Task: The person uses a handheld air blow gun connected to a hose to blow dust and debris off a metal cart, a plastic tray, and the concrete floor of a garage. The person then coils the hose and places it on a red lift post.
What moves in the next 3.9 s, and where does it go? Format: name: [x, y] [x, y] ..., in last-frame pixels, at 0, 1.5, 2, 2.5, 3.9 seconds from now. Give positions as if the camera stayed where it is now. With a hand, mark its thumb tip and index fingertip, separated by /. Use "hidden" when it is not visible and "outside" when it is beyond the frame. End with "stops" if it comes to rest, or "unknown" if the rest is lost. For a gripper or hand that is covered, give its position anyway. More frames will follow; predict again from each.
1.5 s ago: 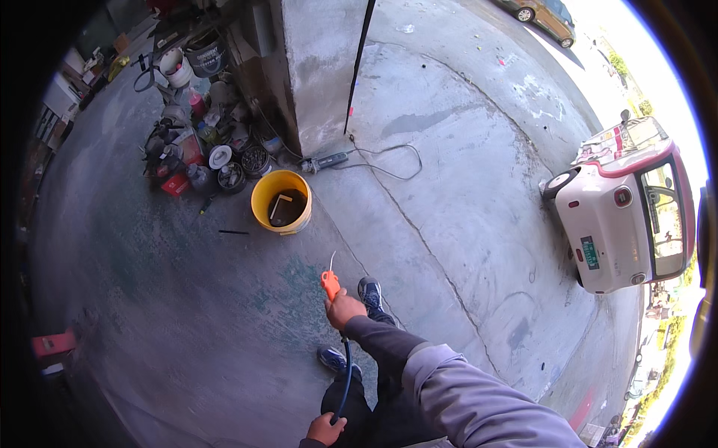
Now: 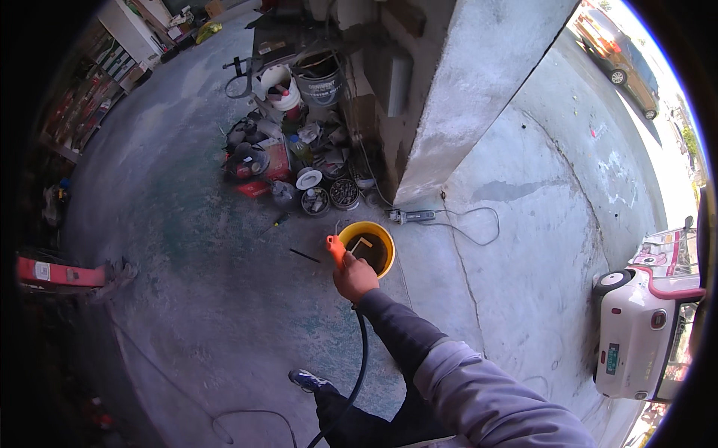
orange air blow gun: [335, 250] [305, 324] [168, 270] [119, 245] [172, 347]
blue air hose: [363, 358] [226, 396] [156, 361] [126, 325] [112, 316]
left hand: outside [182, 415]/[182, 420] [138, 397]/[141, 405] [118, 361]/[118, 360] [90, 278]/[87, 277]
right hand: [338, 271]/[346, 261] [292, 334]/[306, 321] [166, 286]/[167, 264] [120, 258]/[122, 244] [166, 356]/[173, 350]

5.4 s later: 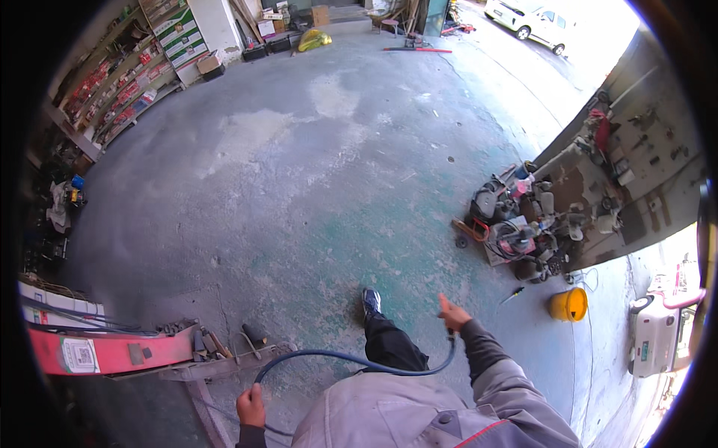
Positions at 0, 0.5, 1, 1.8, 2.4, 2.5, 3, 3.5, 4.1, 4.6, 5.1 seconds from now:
orange air blow gun: [443, 302] [382, 199] [364, 148] [267, 82] [134, 157] [117, 174] [104, 203] [127, 189] [127, 152] [122, 143] [120, 131]
blue air hose: [353, 358] [321, 290] [284, 198] [189, 141] [138, 200] [121, 186] [116, 130] [142, 109] [133, 105] [132, 113] [115, 121]
left hand: [254, 387]/[258, 403] [205, 347]/[210, 366] [184, 226]/[182, 241] [140, 174]/[137, 186] [142, 318]/[151, 319] [78, 323]/[87, 337] [90, 152]/[94, 157] [144, 126]/[143, 128] [149, 109]/[150, 112] [144, 111]/[145, 114] [106, 136]/[109, 139]
right hand: [438, 318]/[442, 311] [384, 211]/[383, 199] [365, 155]/[371, 146] [262, 83]/[268, 84] [135, 158]/[138, 156] [118, 171]/[122, 169] [104, 206]/[107, 203] [129, 183]/[131, 183] [128, 150]/[131, 148] [122, 140]/[125, 140] [120, 127]/[122, 129]

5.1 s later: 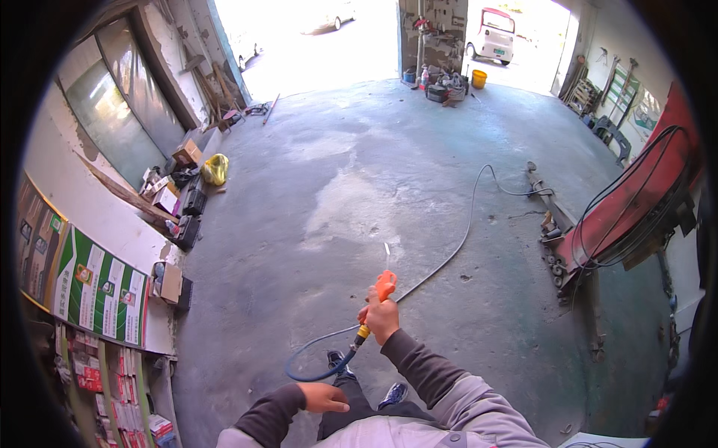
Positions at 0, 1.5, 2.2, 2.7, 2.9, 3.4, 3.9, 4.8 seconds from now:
orange air blow gun: [384, 287] [188, 298] [205, 195] [192, 166] [189, 157] [194, 136] [221, 110] [258, 98]
blue air hose: [297, 377] [245, 351] [202, 240] [187, 192] [182, 181] [198, 154] [218, 126] [230, 114]
left hand: [346, 409]/[345, 405] [182, 300]/[200, 313] [200, 196]/[209, 213] [187, 166]/[193, 179] [185, 158]/[189, 170] [193, 137]/[197, 144] [220, 110]/[223, 118] [250, 106]/[254, 103]
right hand: [371, 288]/[367, 301] [297, 291]/[307, 303] [242, 178]/[245, 186] [220, 151]/[221, 151] [216, 146]/[220, 145] [208, 140]/[215, 145] [225, 109]/[226, 117] [256, 95]/[254, 99]

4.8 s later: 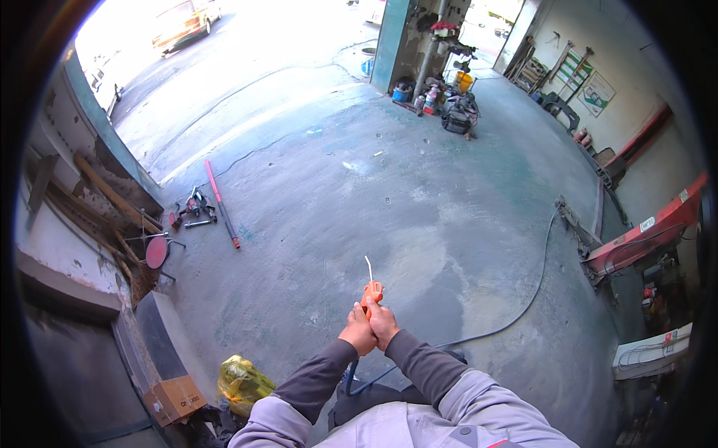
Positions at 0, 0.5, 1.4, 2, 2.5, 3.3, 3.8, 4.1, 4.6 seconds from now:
orange air blow gun: [371, 295] [459, 264] [428, 156] [375, 104] [368, 75] [370, 46] [344, 37] [331, 33] [318, 36]
blue air hose: [351, 386] [432, 319] [421, 202] [356, 144] [341, 82] [336, 47] [323, 38] [317, 36] [308, 38]
left hand: [373, 331]/[353, 305] [420, 336]/[407, 342] [403, 224]/[399, 233] [334, 180]/[330, 188] [305, 76]/[299, 80] [312, 41]/[306, 43] [307, 33]/[304, 37] [303, 34]/[306, 38] [297, 36]/[304, 40]
right hand: [372, 296]/[360, 304] [461, 258]/[452, 259] [426, 158]/[425, 161] [371, 107]/[370, 108] [364, 76]/[364, 77] [367, 47]/[366, 48] [340, 37]/[340, 37] [328, 34]/[328, 35] [315, 37]/[315, 37]

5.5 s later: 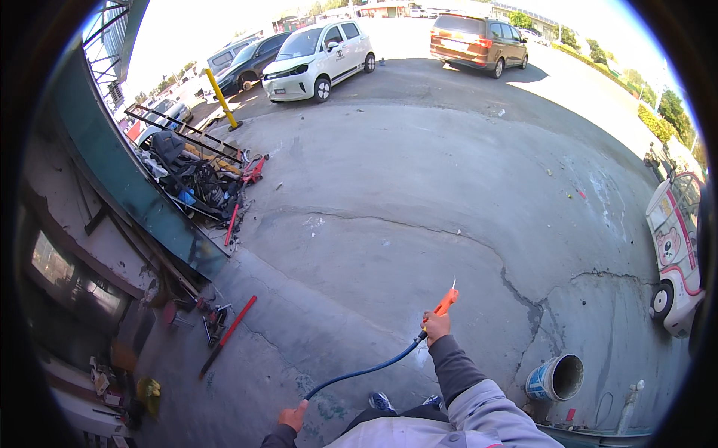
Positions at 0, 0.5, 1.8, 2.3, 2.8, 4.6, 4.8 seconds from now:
orange air blow gun: [445, 304] [301, 343] [483, 346] [548, 406] [572, 393] [520, 402] [526, 403]
blue air hose: [365, 372] [340, 415] [410, 418] [478, 429] [503, 417] [484, 384] [491, 386]
left hand: [304, 403]/[299, 420] [311, 422]/[302, 436] [347, 394]/[328, 402] [432, 402]/[410, 408] [456, 395]/[434, 405] [464, 343]/[448, 351] [474, 343]/[460, 350]
right hand: [425, 312]/[427, 311] [306, 354]/[317, 347] [478, 350]/[474, 361] [551, 406]/[537, 405] [575, 394]/[563, 392] [527, 404]/[519, 397] [530, 404]/[523, 398]

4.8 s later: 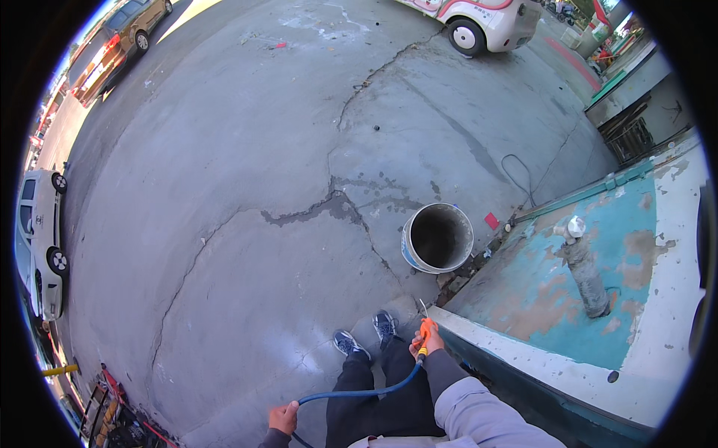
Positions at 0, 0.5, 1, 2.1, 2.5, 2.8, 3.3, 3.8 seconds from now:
orange air blow gun: [426, 329] [433, 236] [391, 209] [241, 357] outside outside outside outside
blue air hose: [365, 393] [362, 335] [332, 344] outside outside outside outside outside
left hand: [293, 402]/[294, 419] [294, 393]/[300, 413] [306, 424]/[317, 438] outside outside outside outside outside
right hand: [433, 324]/[418, 331] [437, 232]/[420, 246] [393, 203]/[377, 220] [230, 357]/[238, 368] outside outside outside outside

